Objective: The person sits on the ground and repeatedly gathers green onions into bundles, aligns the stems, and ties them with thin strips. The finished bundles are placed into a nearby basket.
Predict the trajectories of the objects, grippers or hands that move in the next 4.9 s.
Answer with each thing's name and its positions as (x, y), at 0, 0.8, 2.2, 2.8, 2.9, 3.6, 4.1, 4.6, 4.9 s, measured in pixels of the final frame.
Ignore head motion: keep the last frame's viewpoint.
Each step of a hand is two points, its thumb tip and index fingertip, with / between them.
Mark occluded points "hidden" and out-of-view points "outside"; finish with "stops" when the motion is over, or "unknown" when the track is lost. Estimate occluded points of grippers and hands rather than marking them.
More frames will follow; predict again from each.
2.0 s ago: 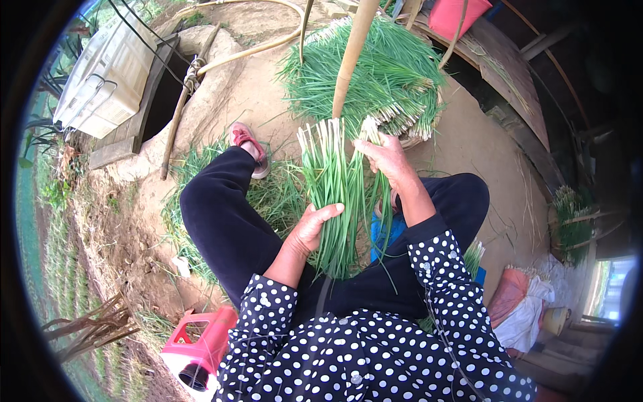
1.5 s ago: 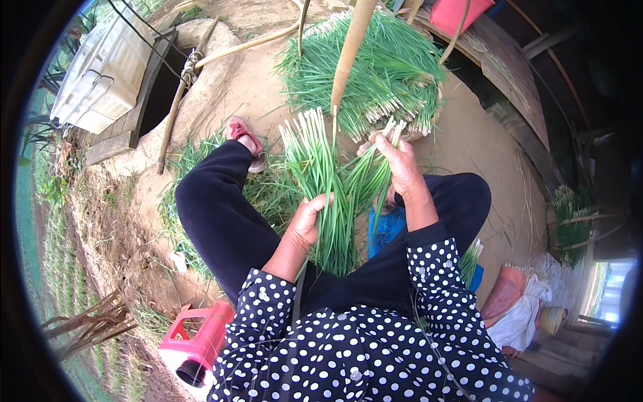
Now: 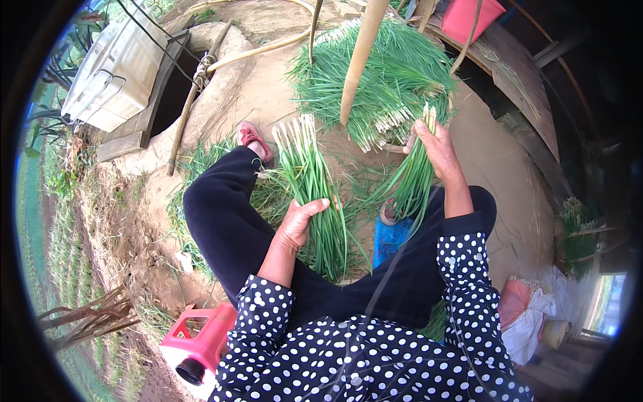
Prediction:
bunch of green onions: (311, 187) (325, 189) (305, 182) (314, 186) (319, 186) (310, 186) (330, 194) (324, 194) (316, 193)
bunch of green onions: (416, 171) (382, 184) (385, 203) (407, 189) (396, 181) (445, 180) (385, 185) (382, 189) (386, 183)
left hand: (327, 204)/(330, 194) (340, 206)/(346, 197) (329, 202)/(325, 182) (337, 202)/(334, 191) (341, 207)/(339, 195) (326, 209)/(327, 195) (343, 222)/(351, 205) (342, 210)/(347, 192) (335, 206)/(337, 192)
right hand: (418, 120)/(414, 128) (362, 148)/(363, 151) (364, 175)/(360, 181) (388, 149)/(386, 155) (384, 141)/(379, 147) (449, 127)/(448, 129) (375, 138)/(372, 141) (365, 151)/(365, 153) (375, 145)/(373, 145)

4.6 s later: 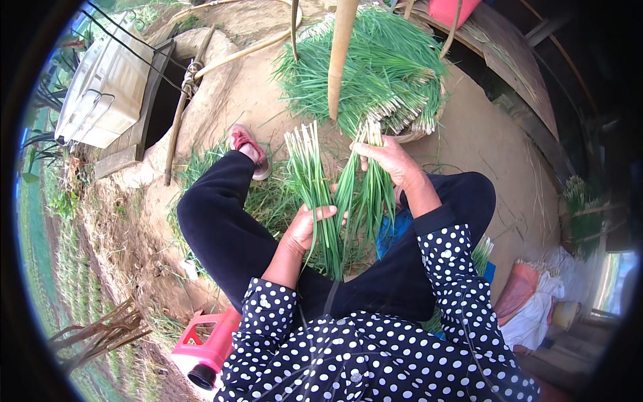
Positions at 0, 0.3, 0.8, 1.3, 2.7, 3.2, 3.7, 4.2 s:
bunch of green onions: (316, 193) (309, 192) (310, 190) (321, 195) (306, 188) (322, 193) (297, 192) (315, 194)
bunch of green onions: (375, 183) (378, 177) (388, 181) (370, 189) (377, 181) (366, 191) (391, 171) (366, 189)
left hand: (336, 208)/(340, 188) (329, 204)/(331, 189) (329, 205)/(331, 188) (335, 208)/(338, 198) (321, 193)/(324, 187) (338, 205)/(339, 199) (312, 195)/(312, 189) (332, 204)/(329, 194)
right hand: (355, 146)/(355, 148) (363, 139)/(362, 139) (387, 127)/(381, 130) (342, 148)/(345, 150) (376, 141)/(371, 143) (346, 149)/(347, 148) (401, 123)/(403, 122) (350, 147)/(349, 146)

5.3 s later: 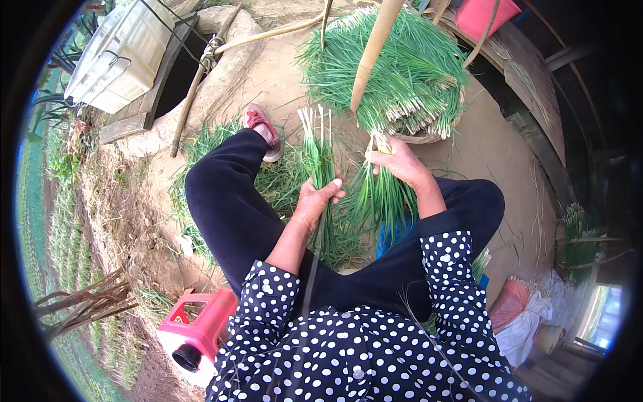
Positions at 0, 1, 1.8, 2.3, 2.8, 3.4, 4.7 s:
bunch of green onions: (321, 172) (324, 176) (332, 178) (308, 182) (329, 178) (305, 178) (345, 183)
bunch of green onions: (387, 191) (392, 183) (392, 179) (406, 168) (375, 187) (397, 181) (379, 190)
left hand: (339, 181)/(337, 174) (341, 188)/(338, 185) (345, 188)/(349, 187) (322, 179)/(324, 174) (347, 192)/(348, 186) (315, 171)/(320, 172) (354, 199)/(361, 199)
right hand: (368, 154)/(369, 151) (385, 139)/(383, 139) (380, 138)/(376, 137) (422, 121)/(423, 122) (360, 144)/(359, 140) (409, 124)/(410, 127) (362, 141)/(362, 139)

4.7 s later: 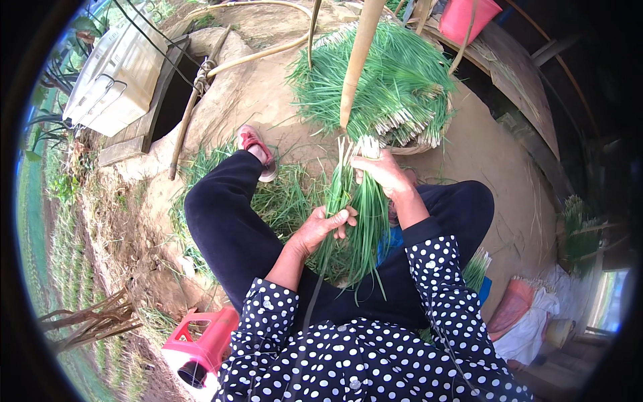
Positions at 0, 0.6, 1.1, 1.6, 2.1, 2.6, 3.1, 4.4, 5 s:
bunch of green onions: (338, 198) (306, 190) (330, 197) (328, 194) (316, 192) (313, 192) (325, 192) (330, 192) (314, 188)
bunch of green onions: (371, 203) (397, 191) (368, 210) (368, 212) (389, 210) (360, 208) (380, 202) (360, 216) (378, 206)
left hand: (348, 214)/(355, 213) (320, 192)/(321, 190) (344, 212)/(339, 203) (344, 212)/(340, 203) (329, 199)/(326, 198) (327, 195)/(329, 200) (337, 201)/(339, 202) (332, 197)/(338, 198) (316, 186)/(324, 186)
right hand: (352, 157)/(352, 154) (384, 154)/(382, 151) (342, 173)/(344, 170) (340, 178)/(342, 173) (373, 166)/(374, 164) (354, 169)/(352, 165) (372, 159)/(369, 154) (344, 172)/(345, 171) (381, 162)/(374, 158)

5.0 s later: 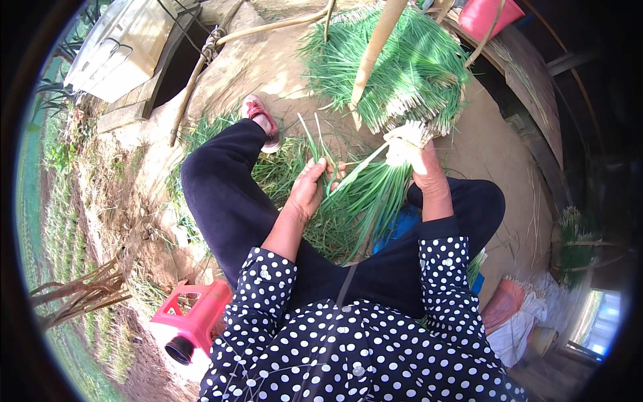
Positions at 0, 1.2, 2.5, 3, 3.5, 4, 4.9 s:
bunch of green onions: (320, 162) (342, 164) (325, 160) (323, 164) (336, 164) (324, 163) (302, 168)
bunch of green onions: (387, 186) (384, 193) (386, 184) (384, 182) (373, 198) (385, 196) (407, 179)
left hand: (323, 160)/(331, 160) (357, 177)/(353, 163) (331, 167)/(337, 170) (330, 171)/(333, 173) (349, 175)/(346, 172) (333, 175)/(331, 172) (313, 176)/(295, 158)
right hand: (394, 141)/(387, 136) (383, 161)/(374, 160) (389, 133)/(391, 132) (397, 135)/(395, 131) (363, 157)/(362, 155) (378, 158)/(376, 154) (414, 139)/(410, 135)

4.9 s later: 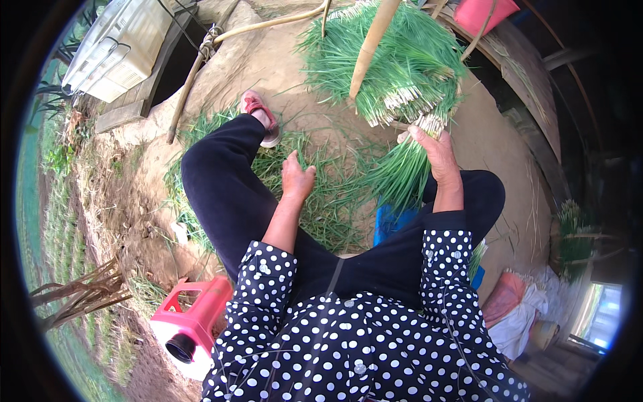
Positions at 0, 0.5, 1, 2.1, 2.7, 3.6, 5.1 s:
bunch of green onions: (407, 168) (461, 230) (463, 241) (460, 239) (461, 236) (454, 241) (456, 241)
left hand: (313, 169)/(294, 151) (322, 170)/(310, 153) (326, 160)/(327, 152) (370, 179)/(370, 182) (387, 180)/(384, 181) (370, 244)/(372, 237) (360, 222)/(359, 226)
right hand: (413, 128)/(409, 124) (535, 250)/(529, 246) (534, 268)/(529, 264) (539, 260)/(533, 257) (539, 259)/(533, 255) (538, 252)/(534, 249) (538, 249)/(534, 245)

